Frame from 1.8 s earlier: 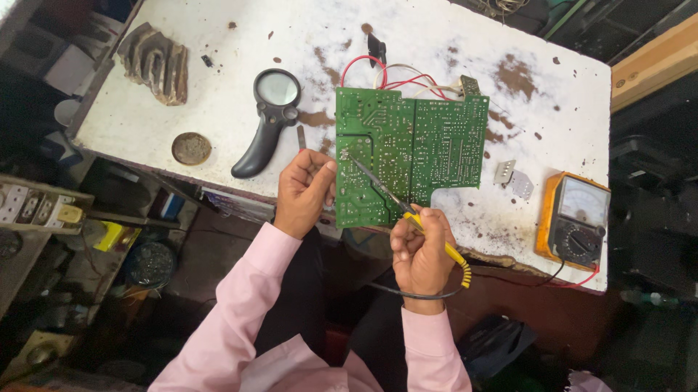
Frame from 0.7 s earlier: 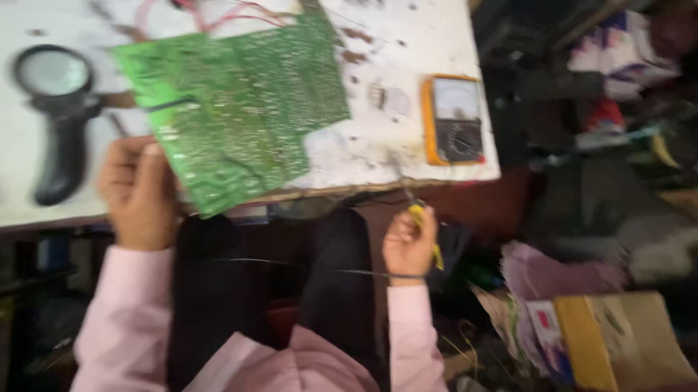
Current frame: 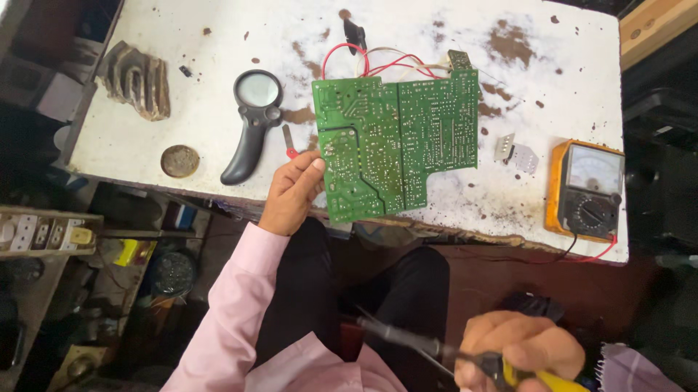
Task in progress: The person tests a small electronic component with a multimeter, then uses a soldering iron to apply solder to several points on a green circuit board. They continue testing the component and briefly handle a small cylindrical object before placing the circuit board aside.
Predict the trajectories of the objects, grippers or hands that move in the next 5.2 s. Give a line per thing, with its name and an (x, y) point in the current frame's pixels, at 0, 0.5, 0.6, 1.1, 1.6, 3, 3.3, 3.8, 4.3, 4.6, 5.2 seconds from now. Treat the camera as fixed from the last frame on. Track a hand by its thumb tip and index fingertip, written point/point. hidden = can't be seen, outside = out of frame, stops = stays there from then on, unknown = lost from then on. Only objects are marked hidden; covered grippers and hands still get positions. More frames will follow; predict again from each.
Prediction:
yellow-handled soldering iron: (496, 368) (465, 285) (473, 280) (455, 265) (453, 265) (412, 231) stops
left hand: (322, 158)/(341, 149) (323, 159)/(340, 139) (323, 156)/(340, 140) (321, 158)/(335, 153) (338, 173)/(349, 169) (342, 174)/(347, 161) (335, 177)/(341, 162) (329, 178)/(334, 174) stops
right hand: (534, 389)/(512, 349) (493, 300)/(478, 279) (500, 293)/(485, 274) (472, 275)/(468, 263) (471, 273)/(465, 261) (431, 227)/(420, 233) stops

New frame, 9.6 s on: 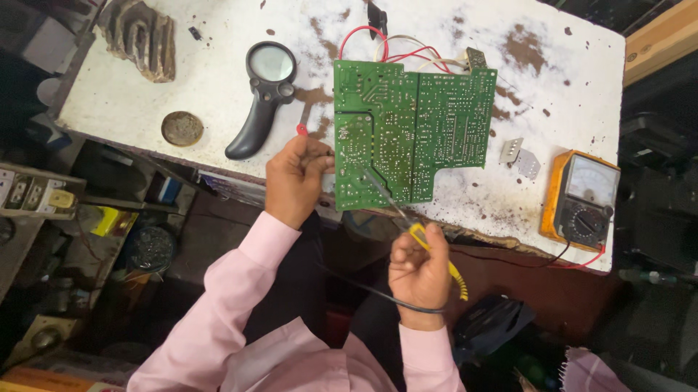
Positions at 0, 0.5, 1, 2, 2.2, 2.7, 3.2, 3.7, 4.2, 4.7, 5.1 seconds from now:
yellow-handled soldering iron: (417, 230) (494, 265) (499, 265) (445, 245) (418, 238) (284, 176) (250, 145) (423, 236) (396, 230) (393, 229) (401, 231)
left hand: (327, 157)/(326, 154) (297, 175)/(306, 167) (296, 173)/(298, 169) (309, 175)/(309, 167) (309, 174)/(309, 167) (295, 223)/(297, 214) (298, 234)/(302, 226) (329, 220)/(325, 196) (339, 193)/(342, 184) stops
right hand: (435, 228)/(423, 232) (512, 266)/(496, 273) (518, 269)/(502, 274) (468, 248)/(459, 243) (428, 246)/(426, 238) (289, 182)/(286, 170) (236, 139)/(243, 138) (433, 244)/(433, 232) (404, 240)/(404, 225) (400, 239)/(401, 226) (410, 238)/(408, 226)

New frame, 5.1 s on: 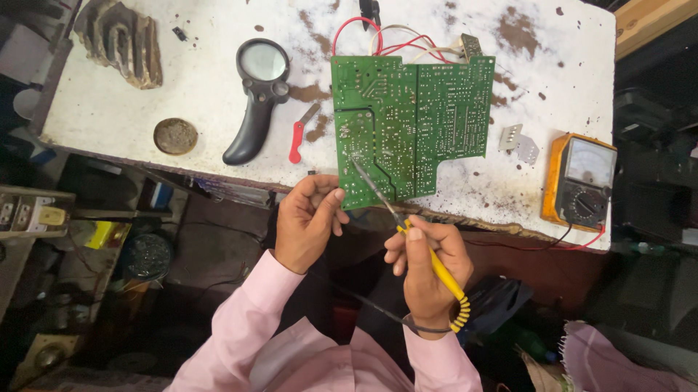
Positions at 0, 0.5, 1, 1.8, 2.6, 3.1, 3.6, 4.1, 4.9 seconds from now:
yellow-handled soldering iron: (407, 226) (405, 226) (491, 260) (402, 232) (398, 227) (397, 229) (397, 230) (400, 229) (418, 240)
left hand: (339, 192)/(342, 182) (338, 192)/(340, 183) (335, 178)/(335, 167) (326, 156)/(333, 158) (328, 157)/(332, 156) (327, 158)/(332, 158) (328, 158)/(332, 160) (328, 158)/(332, 160) (325, 149)/(330, 162)
right hand: (417, 232)/(413, 221) (422, 227)/(414, 221) (507, 254)/(494, 266) (410, 238)/(408, 226) (403, 231)/(403, 220) (403, 233)/(402, 223) (406, 235)/(402, 225) (410, 237)/(406, 229) (431, 246)/(428, 238)

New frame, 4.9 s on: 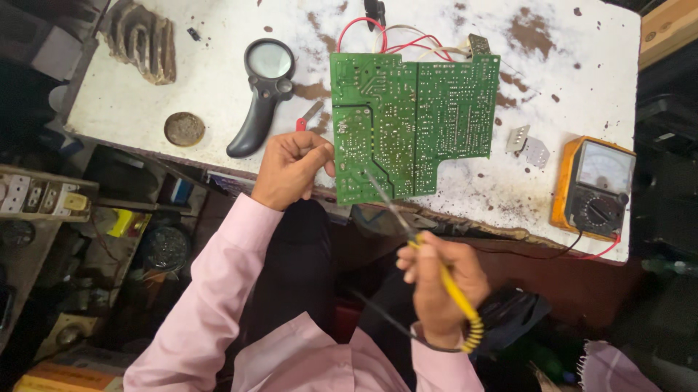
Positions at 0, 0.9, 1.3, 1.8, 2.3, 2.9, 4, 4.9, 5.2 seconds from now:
yellow-handled soldering iron: (416, 240) (386, 223) (374, 225) (382, 225) (456, 247) (500, 266) (436, 250) (361, 234) (360, 233)
left hand: (327, 147)/(333, 159) (332, 151)/(333, 161) (332, 151)/(333, 161) (331, 150)/(332, 161) (340, 152)/(333, 161) (264, 148)/(277, 168) (315, 170)/(315, 165) (305, 168)/(307, 164) (306, 170)/(308, 166)
right hand: (429, 246)/(427, 237) (390, 231)/(395, 220) (375, 233)/(381, 223) (384, 231)/(390, 223) (478, 254)/(467, 251) (517, 265)/(502, 269) (445, 265)/(449, 248) (365, 240)/(368, 228) (365, 240)/(366, 230)

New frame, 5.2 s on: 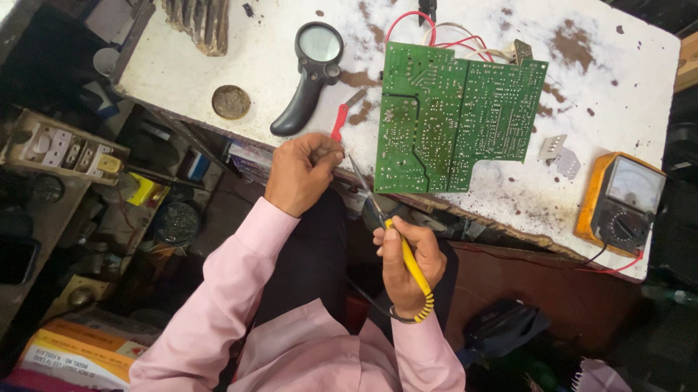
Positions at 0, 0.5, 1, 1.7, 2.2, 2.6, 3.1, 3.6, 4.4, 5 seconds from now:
yellow-handled soldering iron: (388, 223) (388, 223) (383, 223) (512, 264) (392, 237) (387, 226) (390, 226) (507, 272) (551, 302) (357, 236)
left hand: (340, 156)/(342, 153) (337, 155)/(341, 151) (337, 155)/(340, 150) (335, 153)/(338, 150) (335, 150)/(332, 153) (336, 150)/(333, 156) (335, 151)/(332, 156) (349, 175)/(358, 172) (471, 209)/(483, 206) (352, 276)/(354, 254)
right hand: (393, 231)/(395, 221) (391, 231)/(394, 221) (389, 230)/(390, 219) (529, 264)/(515, 262) (394, 247)/(399, 235) (389, 234)/(393, 223) (393, 234)/(397, 222) (529, 282)/(519, 279) (573, 308)/(546, 305) (336, 254)/(354, 240)

